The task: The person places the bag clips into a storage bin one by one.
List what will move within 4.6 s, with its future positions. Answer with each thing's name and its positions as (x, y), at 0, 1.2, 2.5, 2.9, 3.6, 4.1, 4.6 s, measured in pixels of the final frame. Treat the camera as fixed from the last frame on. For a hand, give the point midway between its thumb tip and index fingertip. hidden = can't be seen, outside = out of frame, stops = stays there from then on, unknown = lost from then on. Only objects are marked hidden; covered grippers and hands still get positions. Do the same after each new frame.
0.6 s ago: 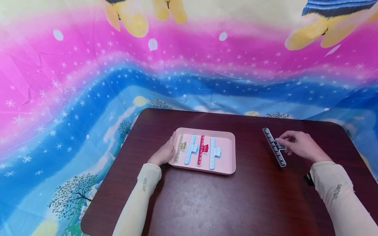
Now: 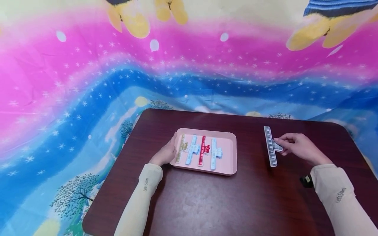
black piano-key bag clip: (271, 146) (254, 147) (232, 150) (229, 149) (227, 151) (226, 151) (223, 158)
right hand: (278, 142) (261, 145) (238, 146) (235, 146) stops

